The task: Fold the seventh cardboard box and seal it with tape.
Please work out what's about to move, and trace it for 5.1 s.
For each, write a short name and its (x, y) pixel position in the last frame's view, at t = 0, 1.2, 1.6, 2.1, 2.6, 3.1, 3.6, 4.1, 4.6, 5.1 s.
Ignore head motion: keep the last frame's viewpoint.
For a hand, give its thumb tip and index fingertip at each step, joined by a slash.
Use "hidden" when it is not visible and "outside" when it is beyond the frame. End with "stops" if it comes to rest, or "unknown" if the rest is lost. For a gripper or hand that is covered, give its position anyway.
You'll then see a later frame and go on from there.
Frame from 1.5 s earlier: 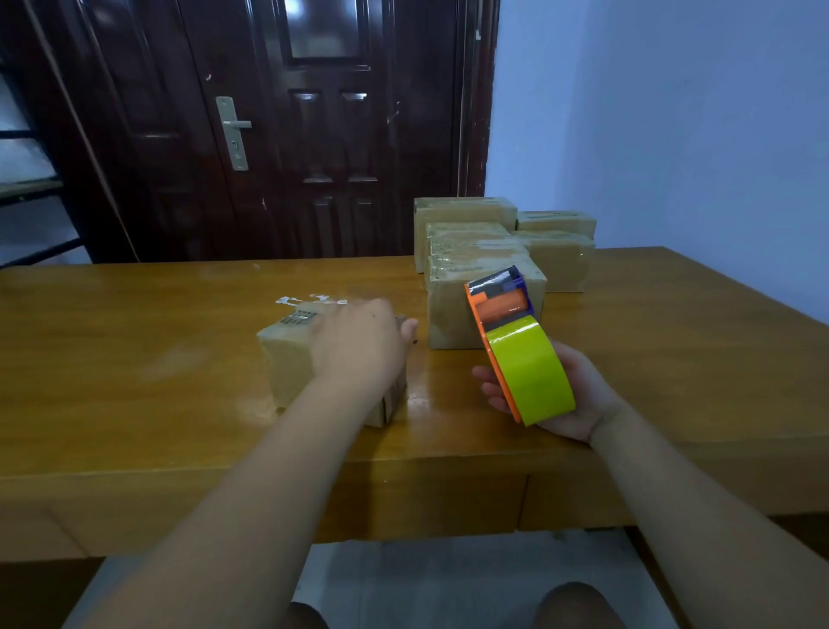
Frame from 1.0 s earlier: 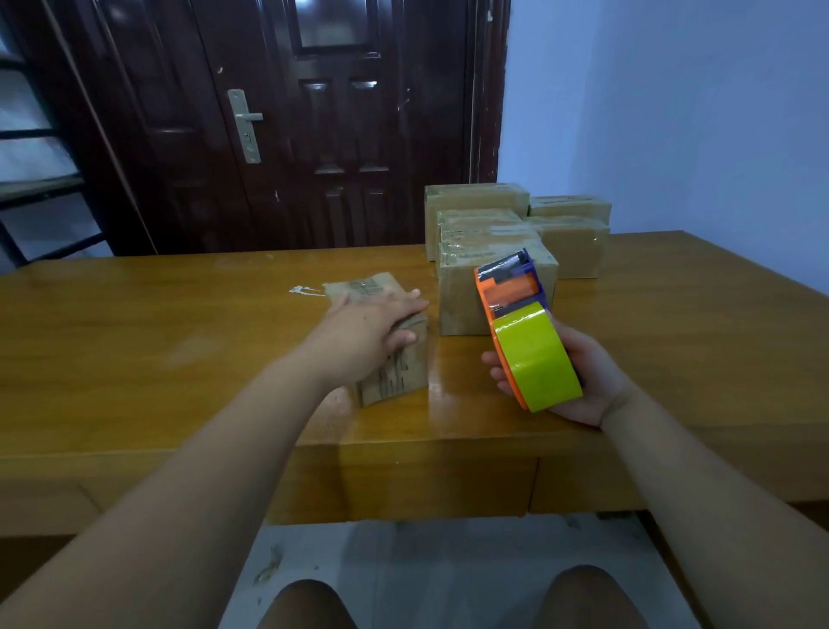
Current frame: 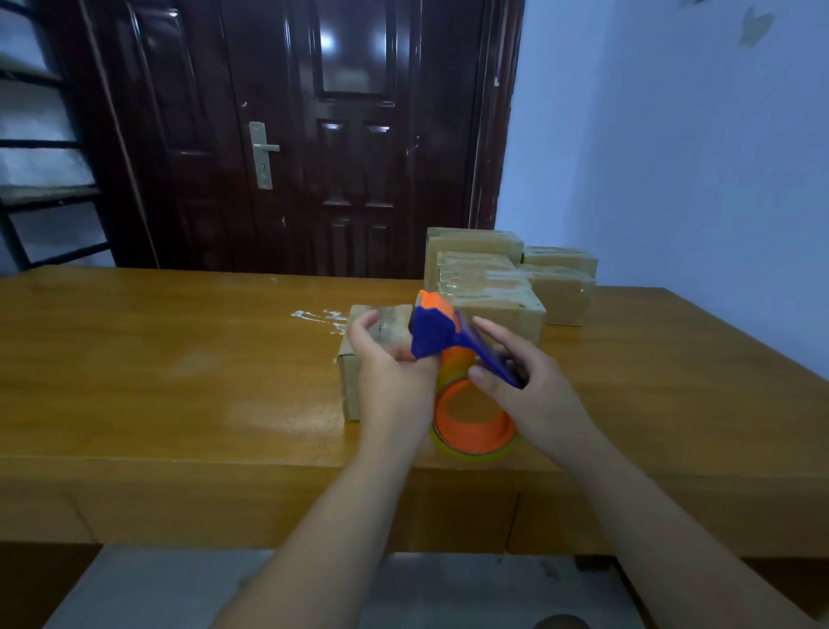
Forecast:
small cardboard box: (369, 357) (369, 357) (369, 357) (369, 357) (369, 357) (369, 357) (369, 357) (374, 362) (351, 360) (355, 365)
orange and blue tape dispenser with yellow tape roll: (466, 370) (427, 325) (466, 333) (469, 339) (470, 341) (465, 354) (459, 362) (455, 367) (427, 374) (441, 358)
left hand: (439, 345)/(380, 306) (328, 307)/(350, 324) (333, 278)/(351, 301) (308, 315)/(325, 341) (320, 321)/(330, 352) (324, 340)/(332, 362) (335, 348)/(340, 372) (343, 407)/(333, 339) (361, 372)/(354, 317) (361, 368)/(357, 348)
right hand: (464, 364)/(469, 314) (412, 350)/(429, 253) (459, 349)/(475, 276) (461, 355)/(464, 285) (466, 350)/(461, 285) (460, 363)/(454, 304) (454, 372)/(450, 319) (450, 372)/(449, 319) (418, 367)/(420, 324) (435, 368)/(428, 297)

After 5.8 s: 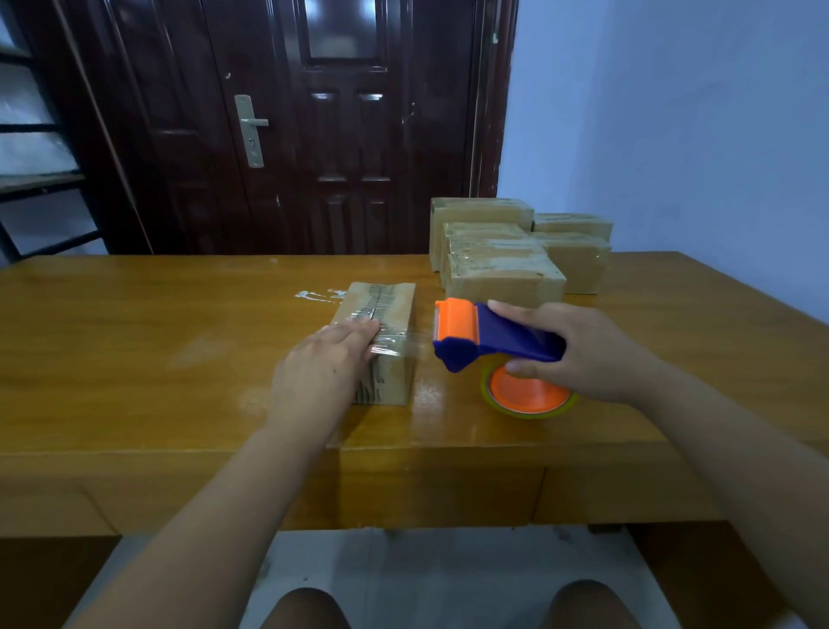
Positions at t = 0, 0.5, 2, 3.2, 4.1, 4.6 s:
small cardboard box: (377, 341) (379, 342) (401, 337) (386, 336) (371, 340) (369, 345)
orange and blue tape dispenser with yellow tape roll: (510, 354) (509, 353) (523, 379) (529, 376) stops
left hand: (367, 360)/(369, 334) (375, 333)/(375, 317) (433, 324)/(406, 243) (394, 336)/(403, 317) (348, 328)/(330, 299) (324, 343)/(325, 316)
right hand: (500, 367)/(484, 294) (477, 345)/(447, 302) (521, 367)/(490, 389) (445, 330)/(425, 293) (414, 347)/(396, 307) (415, 339)/(396, 311)

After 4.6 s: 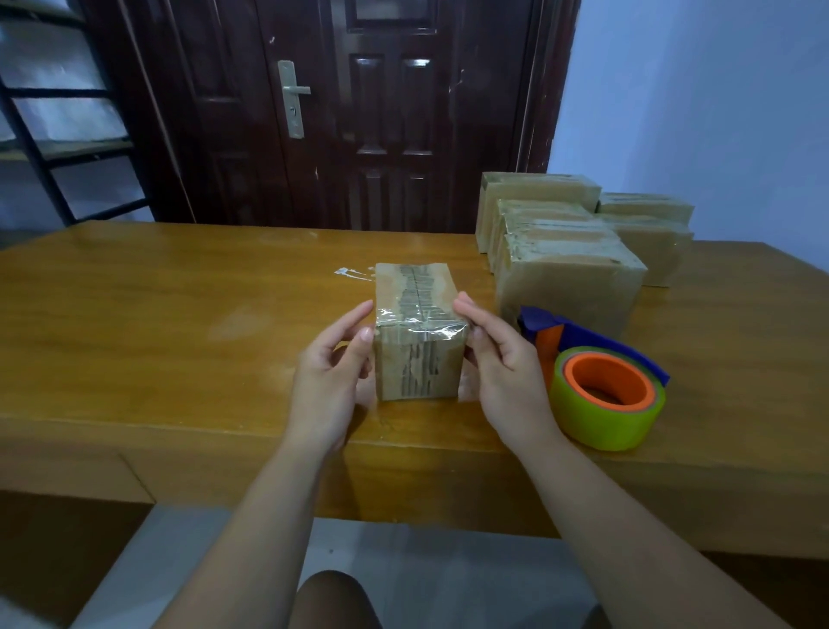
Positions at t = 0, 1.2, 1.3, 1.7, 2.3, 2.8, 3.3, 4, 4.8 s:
small cardboard box: (418, 332) (415, 338) (416, 339) (415, 339) (416, 338) (419, 337) (422, 340) (424, 340) (393, 348)
left hand: (371, 327)/(372, 297) (392, 340)/(393, 311) (399, 346)/(395, 311) (425, 352)/(393, 310) (417, 325)/(386, 309) (419, 347)/(385, 311) (412, 354)/(389, 312) (387, 331)/(391, 318) (369, 325)/(310, 296)
right hand: (471, 329)/(453, 296) (458, 333)/(451, 302) (458, 335)/(453, 303) (447, 347)/(450, 305) (456, 330)/(449, 305) (429, 356)/(447, 313) (440, 348)/(449, 314) (458, 331)/(445, 314) (454, 332)/(469, 317)

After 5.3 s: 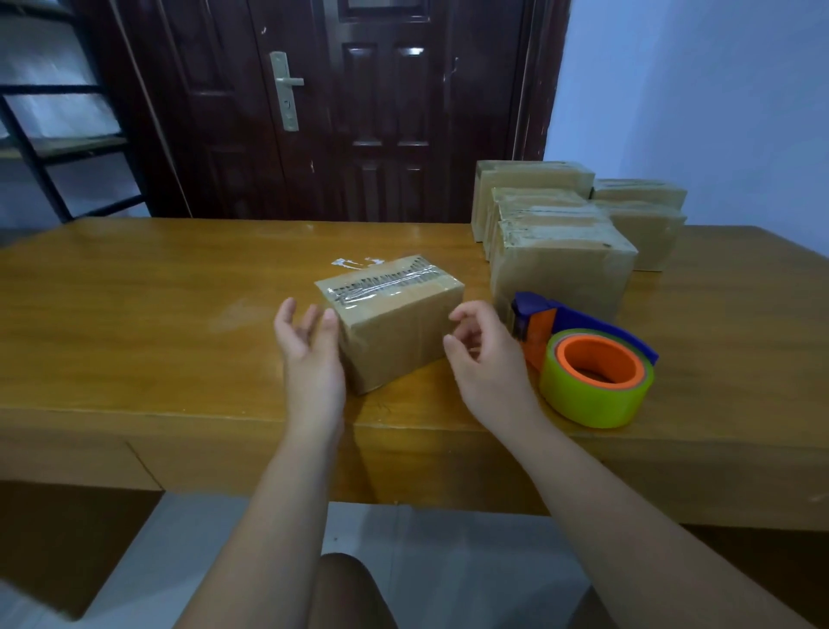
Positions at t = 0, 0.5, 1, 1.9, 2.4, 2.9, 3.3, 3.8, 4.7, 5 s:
orange and blue tape dispenser with yellow tape roll: (583, 359) (583, 359) (574, 359) (588, 348) (608, 356) (653, 317) (609, 286) (543, 296) (527, 301) (516, 312)
left hand: (327, 308)/(296, 291) (381, 330)/(357, 303) (349, 339)/(328, 319) (536, 331)/(550, 320) (508, 318)/(523, 324) (494, 273)/(510, 288) (363, 274)/(376, 280) (325, 289)/(333, 295) (327, 279)/(337, 303) (331, 291)/(341, 317)
right hand: (447, 334)/(446, 313) (436, 335)/(438, 286) (570, 308)/(556, 256) (594, 362)/(607, 297) (585, 386)/(599, 319) (610, 363)/(646, 259) (590, 328)/(591, 218) (519, 334)/(513, 234) (513, 312)/(508, 240) (504, 323)/(501, 254)

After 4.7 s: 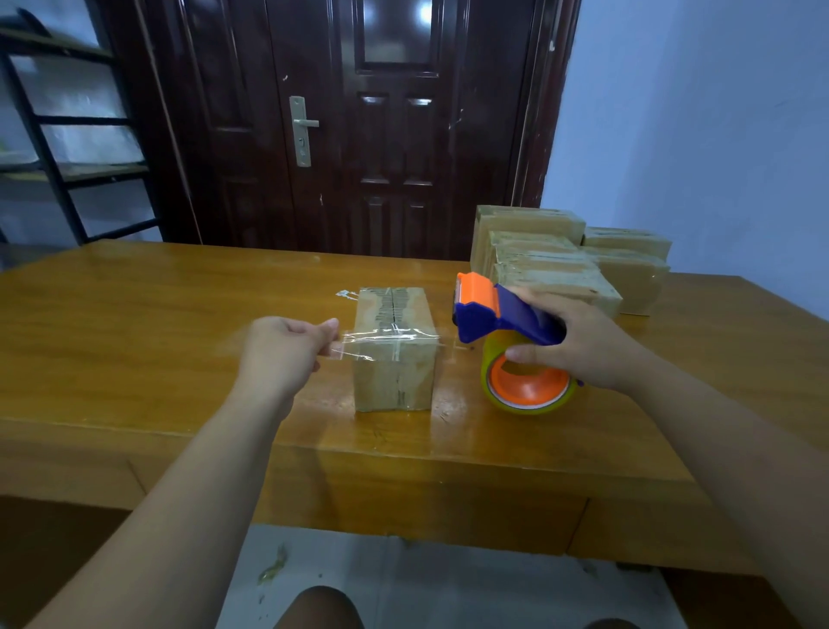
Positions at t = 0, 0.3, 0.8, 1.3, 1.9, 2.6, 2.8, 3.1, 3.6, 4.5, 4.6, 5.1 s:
small cardboard box: (394, 349) (394, 349) (394, 349) (394, 349) (397, 340) (408, 342) (411, 342) (410, 341) (406, 321) (420, 335) stops
orange and blue tape dispenser with yellow tape roll: (517, 341) (507, 351) (489, 355) (487, 355) (496, 354) (540, 362) (543, 370) (528, 368) (519, 353) (547, 400) (548, 399) (561, 403)
left hand: (334, 312)/(341, 335) (337, 323)/(344, 348) (347, 320)/(355, 344) (330, 352)/(335, 315) (400, 366)/(396, 319) (400, 340)/(398, 325) (401, 340)/(399, 323) (406, 342)/(402, 319) (437, 368)/(432, 332) (466, 353)/(444, 314) (464, 346)/(441, 317) (456, 345)/(450, 310)
right hand: (504, 350)/(502, 283) (495, 360)/(495, 296) (476, 361)/(472, 297) (470, 360)/(468, 298) (479, 359)/(482, 294) (524, 371)/(509, 294) (520, 372)/(497, 302) (495, 362)/(463, 310) (478, 348)/(449, 318) (554, 405)/(515, 425) (565, 404)/(522, 424) (557, 376)/(544, 401)

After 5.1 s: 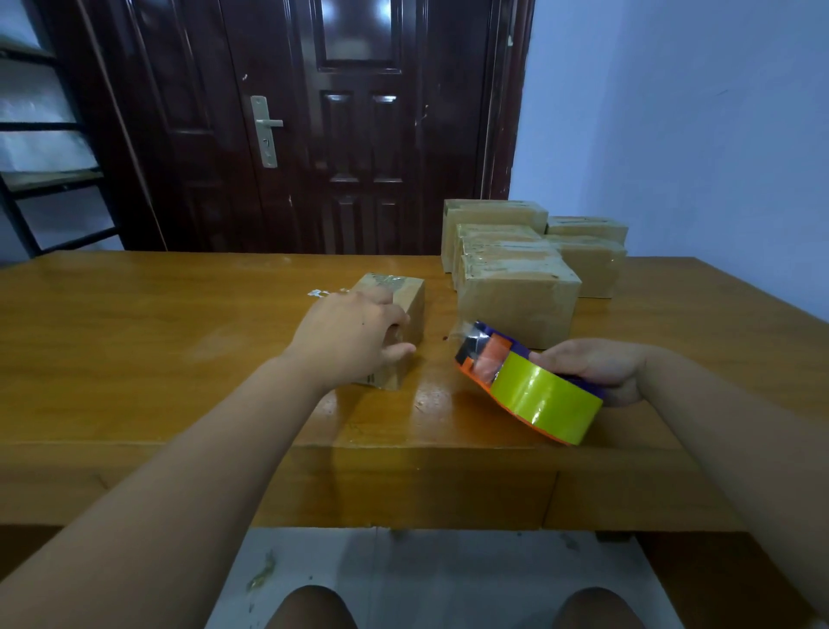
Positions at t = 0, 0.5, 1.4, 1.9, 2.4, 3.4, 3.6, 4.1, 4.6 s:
small cardboard box: (389, 328) (388, 329) (362, 324) (342, 324) (340, 326) (339, 332) stops
left hand: (425, 334)/(418, 302) (394, 320)/(415, 285) (380, 311)/(383, 294) (306, 293)/(284, 259) (299, 318)/(302, 294) (323, 332)/(319, 305) (331, 339)/(317, 304) (324, 340)/(318, 308) (282, 309)/(312, 313)
right hand: (523, 359)/(514, 384) (506, 358)/(513, 371) (401, 365)/(403, 304) (374, 340)/(380, 276) (390, 319)/(378, 291) (382, 324)/(375, 307) (377, 326)/(373, 308) (372, 327)/(372, 313) (357, 340)/(366, 313)

